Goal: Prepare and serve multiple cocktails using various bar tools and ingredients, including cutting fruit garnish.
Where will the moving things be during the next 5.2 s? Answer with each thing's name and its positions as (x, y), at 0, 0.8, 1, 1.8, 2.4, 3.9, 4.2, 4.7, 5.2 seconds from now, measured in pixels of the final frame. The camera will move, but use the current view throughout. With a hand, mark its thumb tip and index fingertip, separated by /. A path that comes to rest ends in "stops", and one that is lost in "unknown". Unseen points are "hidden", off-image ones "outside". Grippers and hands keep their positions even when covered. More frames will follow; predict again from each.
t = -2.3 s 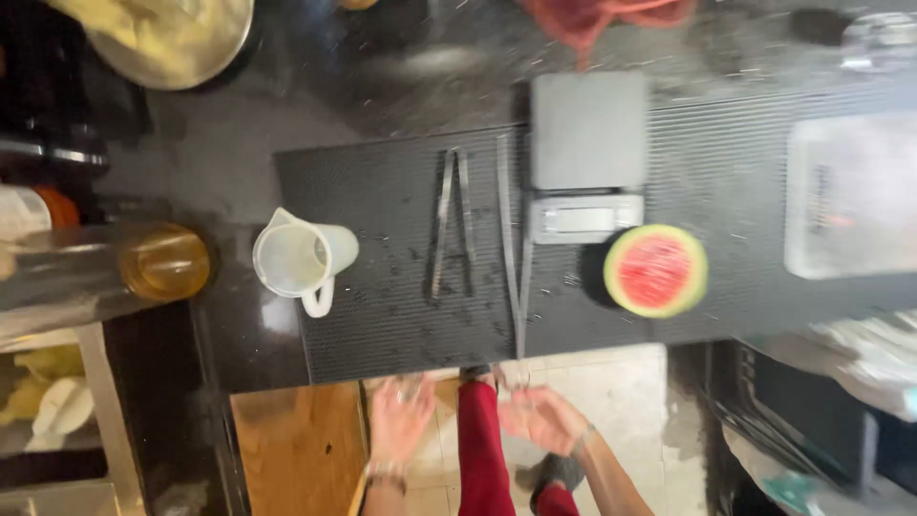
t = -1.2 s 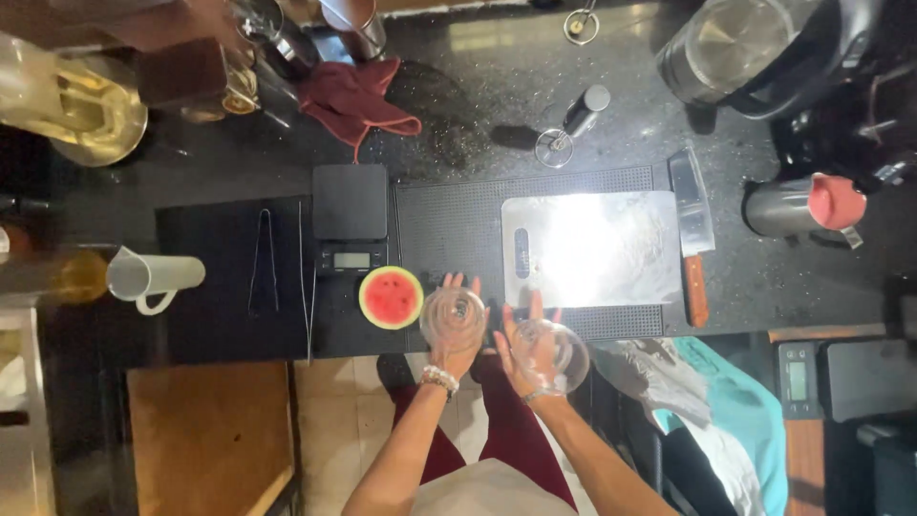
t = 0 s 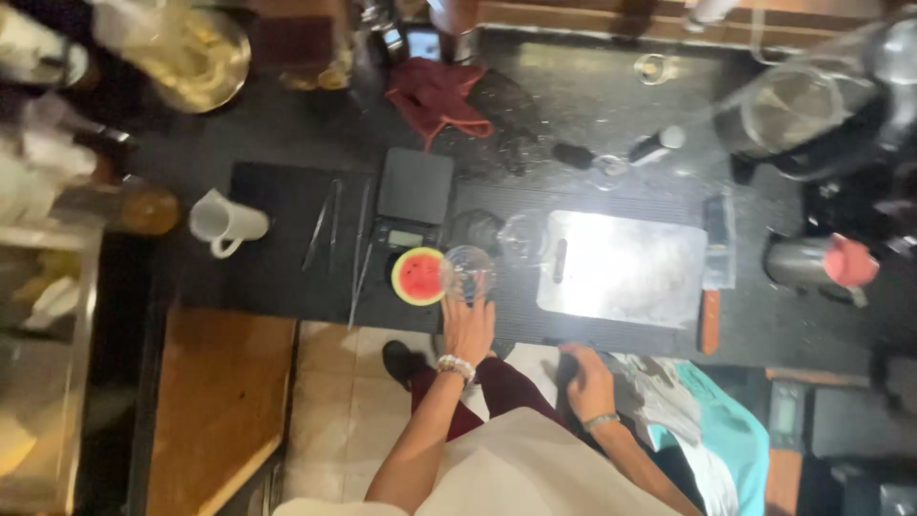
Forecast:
stainless steel pitcher: (817, 262) (820, 267) (802, 289) (637, 292) (586, 278) (524, 315) (511, 318) (501, 326) (510, 320)
right hand: (581, 370)/(563, 341) (813, 281)/(799, 290) (805, 297)/(786, 304) (677, 250)/(677, 279) (595, 222)/(618, 233) (550, 261)/(566, 271) (513, 269)/(544, 266) (502, 275)/(536, 275) (499, 270)/(536, 270)

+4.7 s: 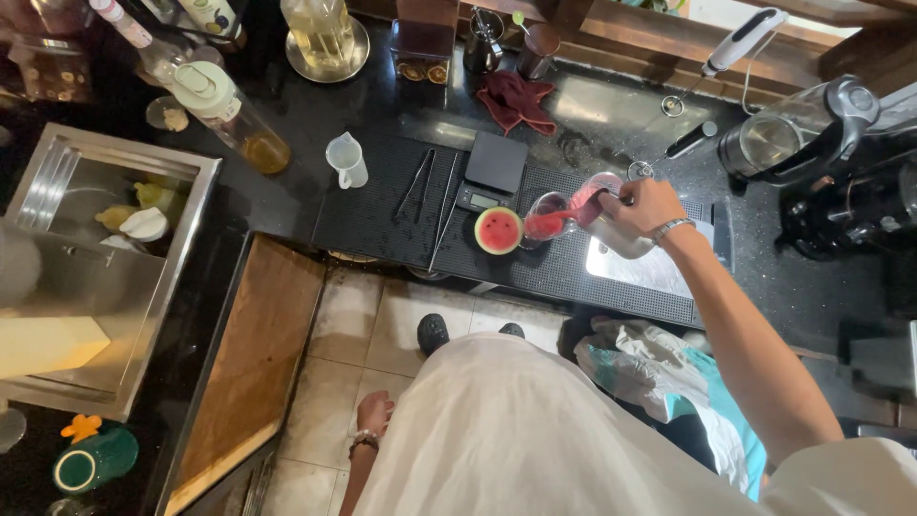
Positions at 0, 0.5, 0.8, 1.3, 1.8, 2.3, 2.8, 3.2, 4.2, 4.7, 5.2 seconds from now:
stainless steel pitcher: (612, 225) (619, 221) (619, 222) (616, 221) (652, 210) (652, 211) (649, 210) (624, 218) (599, 226) (605, 219) (651, 213)
right hand: (604, 201)/(624, 209) (601, 198)/(623, 205) (596, 197)/(621, 209) (633, 202)/(637, 215) (648, 185)/(666, 194) (635, 185)/(657, 186) (644, 190)/(663, 195) (635, 201)/(648, 214) (572, 205)/(598, 204) (588, 199)/(611, 201) (649, 189)/(665, 198)

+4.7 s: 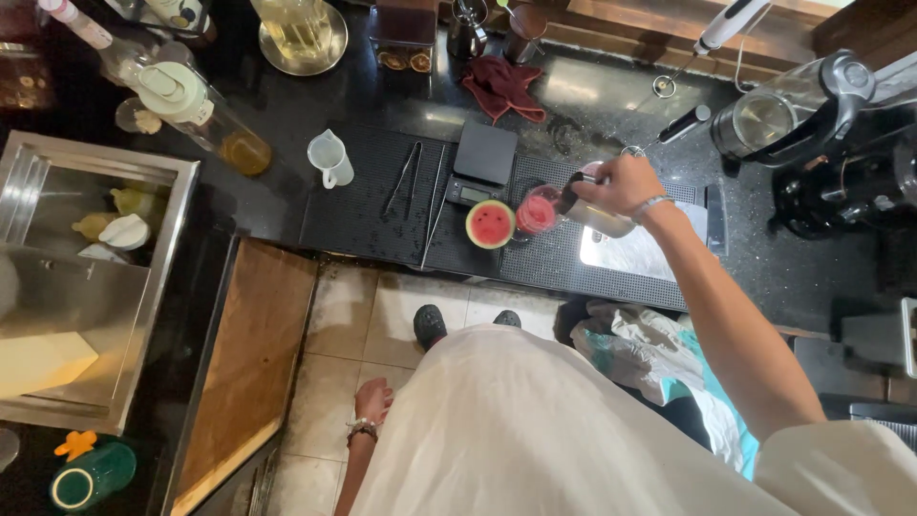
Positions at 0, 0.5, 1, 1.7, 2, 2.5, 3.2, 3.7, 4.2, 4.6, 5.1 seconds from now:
clear stemmed glass: (536, 212) (536, 212) (536, 212) (536, 212) (536, 212) (536, 212) (538, 224) (525, 227) (294, 48) (277, 9) (290, 18)
stainless steel pitcher: (596, 209) (642, 202) (629, 182) (649, 166) (650, 189) (664, 240) (672, 240) stops
left hand: (384, 380)/(387, 377) (379, 380)/(384, 372) (379, 374)/(383, 371) (381, 380)/(387, 374) (375, 374)/(379, 373) (517, 266)/(508, 257) (513, 214)/(529, 209) (497, 204)/(524, 202) (259, 39)/(291, 33) (242, 9)/(271, 15) (254, 10)/(283, 18)
right hand: (577, 191)/(601, 191) (640, 177)/(657, 185) (607, 176)/(628, 175) (600, 189)/(609, 191) (660, 184)/(669, 190) (684, 251)/(677, 260) (615, 241)/(617, 227) (578, 230)/(577, 233) outside outside outside

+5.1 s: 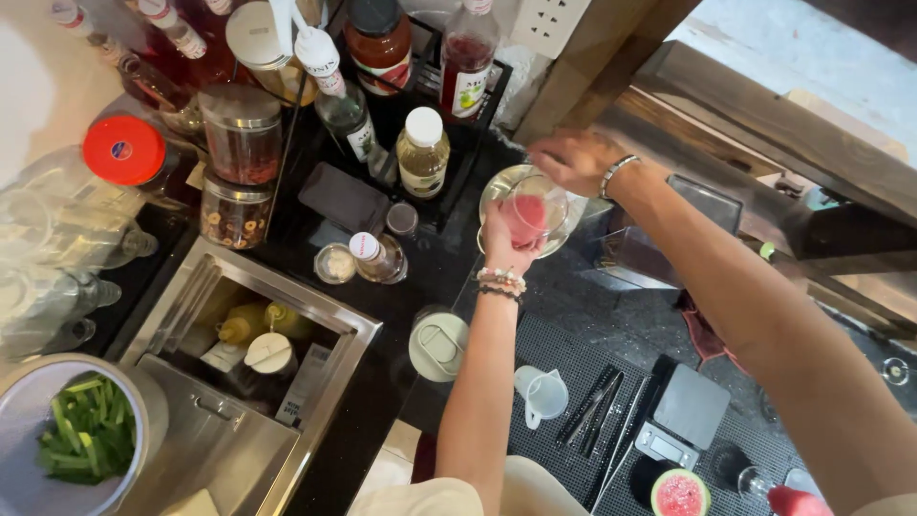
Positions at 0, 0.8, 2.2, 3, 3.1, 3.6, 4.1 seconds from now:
clear stemmed glass: (529, 214) (519, 219) (595, 319) (621, 330) stops
clear stemmed glass: (788, 499) hidden (779, 511) (673, 409) (604, 341) (505, 208) (508, 196)
left hand: (495, 198)/(515, 201) (489, 201)/(509, 205) (593, 292)/(592, 303) (721, 470)/(704, 377) (659, 401)/(629, 324) (519, 223)/(490, 194) (514, 213)/(493, 183)
right hand: (538, 166)/(533, 153) (548, 155)/(548, 144) outside outside (719, 438)/(840, 301) (576, 118)/(572, 115) (568, 128)/(571, 120)

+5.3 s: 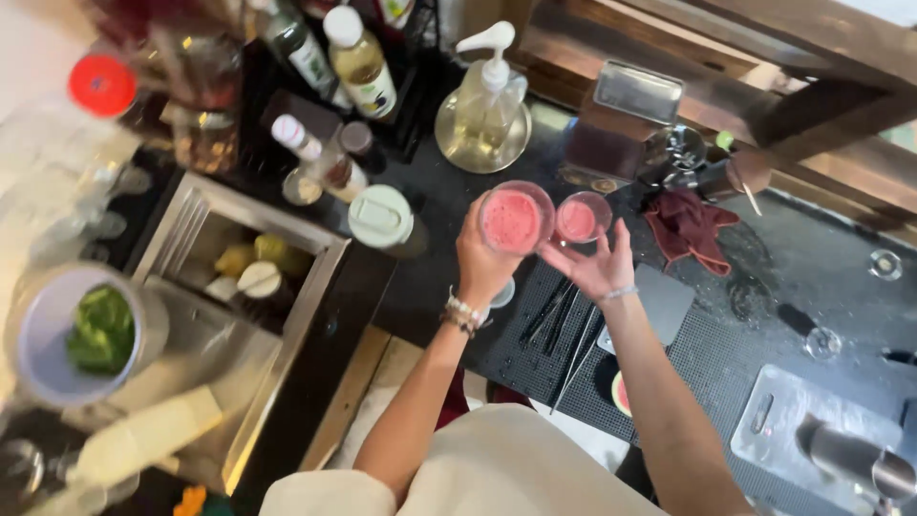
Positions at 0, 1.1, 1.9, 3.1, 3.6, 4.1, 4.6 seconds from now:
clear stemmed glass: (580, 221) (403, 351) (362, 337) (391, 316) (387, 328) stops
clear stemmed glass: (513, 219) (285, 398) (315, 321) (345, 305) stops
left hand: (533, 237)/(494, 192) (335, 378)/(294, 362) (358, 321)/(328, 293) (381, 316)/(347, 286) outside outside outside
right hand: (620, 220)/(595, 219) (475, 294)/(444, 281) (426, 299)/(407, 292) (469, 272)/(453, 274) unknown

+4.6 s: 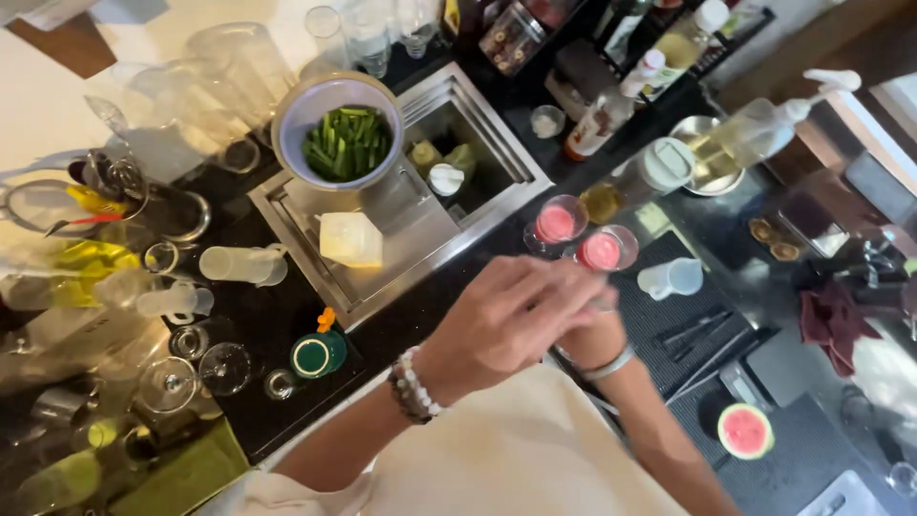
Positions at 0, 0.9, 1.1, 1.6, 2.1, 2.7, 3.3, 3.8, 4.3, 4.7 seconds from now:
thin metal bar spoon: (267, 231) (579, 211) (576, 211) (571, 211) (571, 206) (570, 211) (572, 208) (603, 226) (635, 244) (621, 241)
left hand: (570, 316)/(582, 275) (456, 323)/(454, 293) (459, 323)/(456, 293) (456, 324)/(452, 293) (452, 326)/(447, 296) (452, 326)/(447, 296) (446, 328)/(442, 310) (419, 369)/(417, 379) (397, 366)/(399, 377) (397, 376)/(396, 379)
right hand: (550, 282)/(546, 272) (584, 198)/(582, 213) (580, 201)/(580, 210) (575, 199)/(575, 208) (575, 194)/(574, 203) (577, 194)/(575, 205) (578, 195)/(575, 201) (665, 181)/(651, 195) (664, 235)/(655, 249) (629, 233)/(628, 238)

